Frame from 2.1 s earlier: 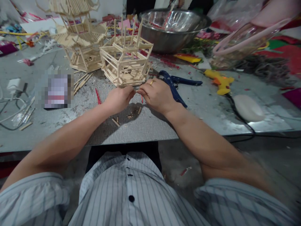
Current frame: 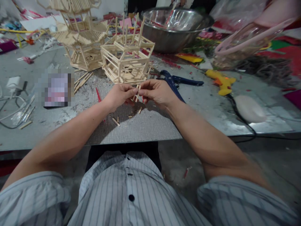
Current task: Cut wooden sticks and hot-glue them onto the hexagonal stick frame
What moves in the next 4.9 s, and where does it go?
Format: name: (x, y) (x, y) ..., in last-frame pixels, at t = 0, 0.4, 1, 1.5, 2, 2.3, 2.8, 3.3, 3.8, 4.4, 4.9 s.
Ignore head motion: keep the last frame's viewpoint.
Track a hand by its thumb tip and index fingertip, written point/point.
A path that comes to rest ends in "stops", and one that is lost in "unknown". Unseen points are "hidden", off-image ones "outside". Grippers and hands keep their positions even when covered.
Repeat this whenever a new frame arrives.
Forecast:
short wooden stick: (138, 92) (140, 88) (139, 93) (144, 94) (152, 93) (157, 65) (130, 47) (129, 48) (131, 50) stops
left hand: (139, 89)/(136, 95) (138, 90)/(135, 96) (139, 96)/(136, 101) (134, 91)/(130, 97) (123, 89)/(122, 92) (115, 71)/(118, 72) (117, 54)/(116, 49) (118, 57)/(117, 52) (123, 53)/(122, 50) (125, 50)/(122, 53) (125, 51)/(121, 53)
right hand: (135, 92)/(139, 90) (137, 89)/(142, 88) (136, 94)/(140, 91) (143, 92)/(148, 91) (153, 91)/(155, 90) (159, 65)/(162, 65) (136, 47)/(138, 44) (137, 49)/(138, 46) (135, 52)/(137, 49) (135, 52)/(138, 48) (137, 51)/(139, 48)

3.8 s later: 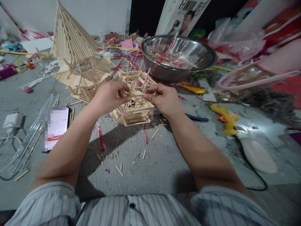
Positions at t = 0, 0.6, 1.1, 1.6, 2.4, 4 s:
left hand: (130, 99)/(128, 94) (132, 95)/(128, 96) (131, 96)/(127, 96) (131, 96)/(127, 97) (133, 96)/(127, 94) (116, 104)/(113, 102)
right hand: (141, 96)/(144, 94) (141, 96)/(145, 93) (143, 95)/(145, 93) (142, 95)/(144, 94) (141, 95)/(144, 94) (152, 89)/(151, 90)

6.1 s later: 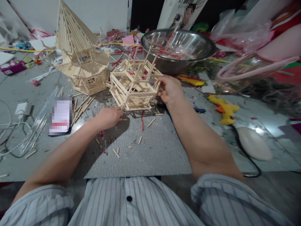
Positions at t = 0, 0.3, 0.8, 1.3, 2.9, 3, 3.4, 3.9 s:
yellow hot glue gun: (225, 109) (225, 109) (225, 109) (225, 109) (241, 86) (245, 77) (195, 69) (172, 83)
left hand: (121, 118)/(119, 119) (128, 122)/(125, 123) (128, 121)/(125, 121) (128, 121)/(126, 122) (122, 93)/(120, 97) (120, 95)/(119, 99) (117, 96)/(119, 99) (118, 97)/(118, 100)
right hand: (156, 78)/(159, 80) (157, 79)/(160, 78) (156, 79)/(158, 78) (159, 74)/(161, 75) (227, 97)/(244, 96) (227, 93)/(237, 92) (179, 89)/(178, 75) (161, 98)/(162, 89)

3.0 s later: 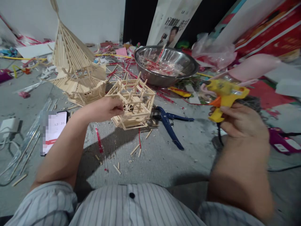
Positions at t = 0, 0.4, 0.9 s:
yellow hot glue gun: (226, 96) (189, 94) (170, 103)
right hand: (213, 109)/(221, 108) (177, 111)/(175, 97) (161, 117)/(162, 109)

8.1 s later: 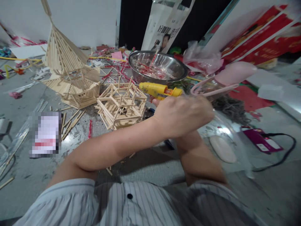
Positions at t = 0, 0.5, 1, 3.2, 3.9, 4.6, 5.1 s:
short wooden stick: hidden hidden (113, 89) hidden (113, 100) stops
long translucent glue stick: (230, 126) (219, 117) (222, 114) (214, 105) (212, 106) stops
left hand: (193, 105)/(200, 109) (189, 98)/(186, 108) (106, 87)/(109, 86) unknown

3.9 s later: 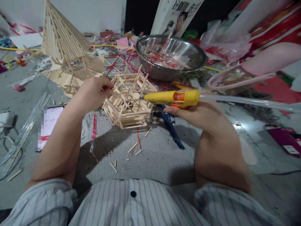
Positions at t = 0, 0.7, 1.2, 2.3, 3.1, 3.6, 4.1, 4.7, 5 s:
yellow hot glue gun: (173, 99) (174, 98) (174, 99) (229, 86) (207, 113) (209, 115) stops
short wooden stick: (117, 94) (118, 94) (118, 94) (119, 94) (123, 95) (139, 100) (139, 100) (134, 99) (134, 99)
long translucent glue stick: (245, 100) (246, 100) (246, 102) outside (267, 93) (236, 107) stops
left hand: (110, 92)/(113, 94) (111, 92)/(113, 94) (111, 92)/(113, 93) (112, 93)/(114, 93) (116, 95)/(117, 98) (126, 100)/(130, 102) (129, 101)/(132, 101) (120, 104)/(120, 98) (123, 104)/(123, 96)
right hand: (163, 107)/(166, 102) (164, 108)/(167, 106) (163, 109)/(168, 105) (217, 94)/(217, 97) (200, 105)/(206, 112) (160, 99)/(158, 98) (144, 102)/(143, 104) (141, 99)/(141, 100) (139, 99)/(141, 100)

